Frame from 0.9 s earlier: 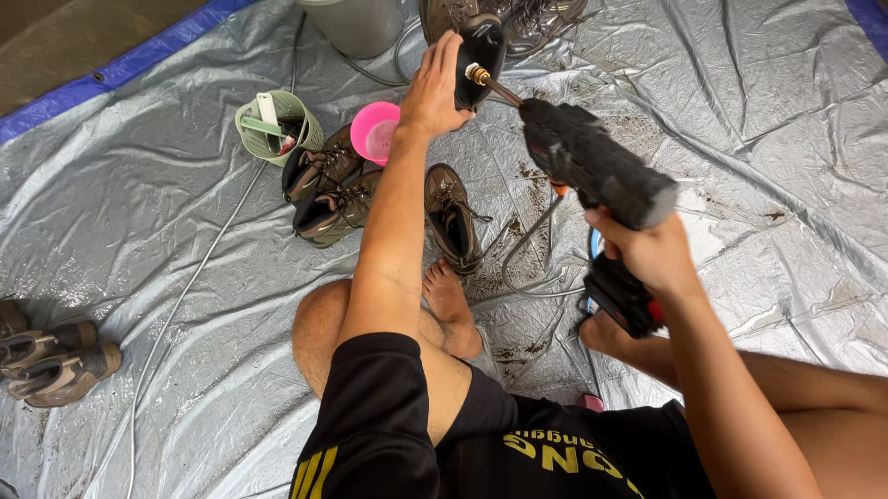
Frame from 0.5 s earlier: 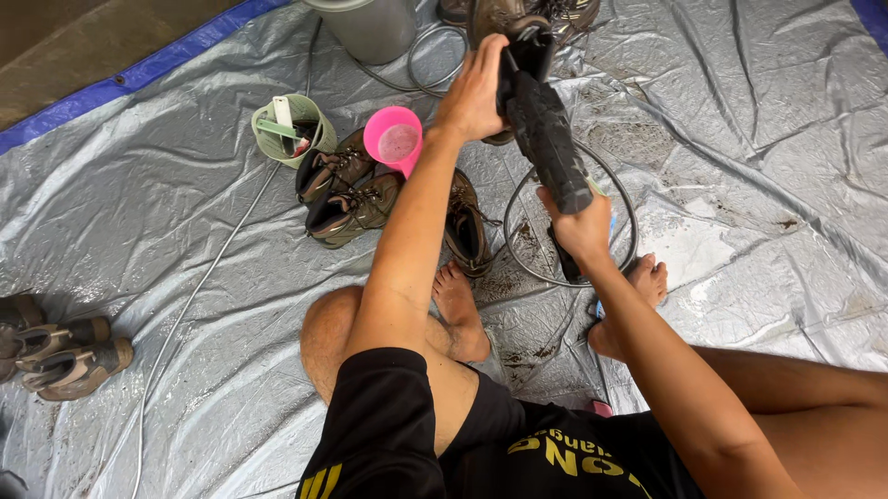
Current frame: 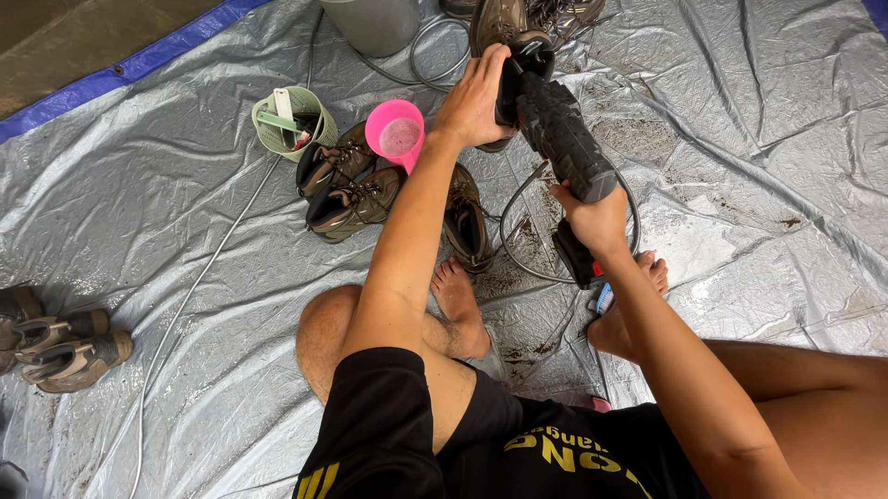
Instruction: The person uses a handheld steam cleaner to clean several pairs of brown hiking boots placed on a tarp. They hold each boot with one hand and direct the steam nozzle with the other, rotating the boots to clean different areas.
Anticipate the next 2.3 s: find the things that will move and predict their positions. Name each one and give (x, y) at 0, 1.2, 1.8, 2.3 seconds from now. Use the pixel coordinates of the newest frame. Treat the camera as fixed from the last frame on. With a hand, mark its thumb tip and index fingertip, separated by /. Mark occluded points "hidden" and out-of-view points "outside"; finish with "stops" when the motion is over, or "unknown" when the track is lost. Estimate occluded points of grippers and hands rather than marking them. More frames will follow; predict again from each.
black cordless spray cleaner gun with hose: (569, 150) (577, 174) (582, 179) (581, 190)
brown hiking boot: (509, 61) (507, 106) (503, 109) (500, 112)
left hand: (515, 133)/(509, 52) (519, 173)/(512, 104) (507, 175)/(506, 112) (502, 178)/(503, 115)
right hand: (555, 188)/(568, 189) (561, 217)/(564, 222) (566, 217)/(572, 234) (564, 224)/(569, 247)

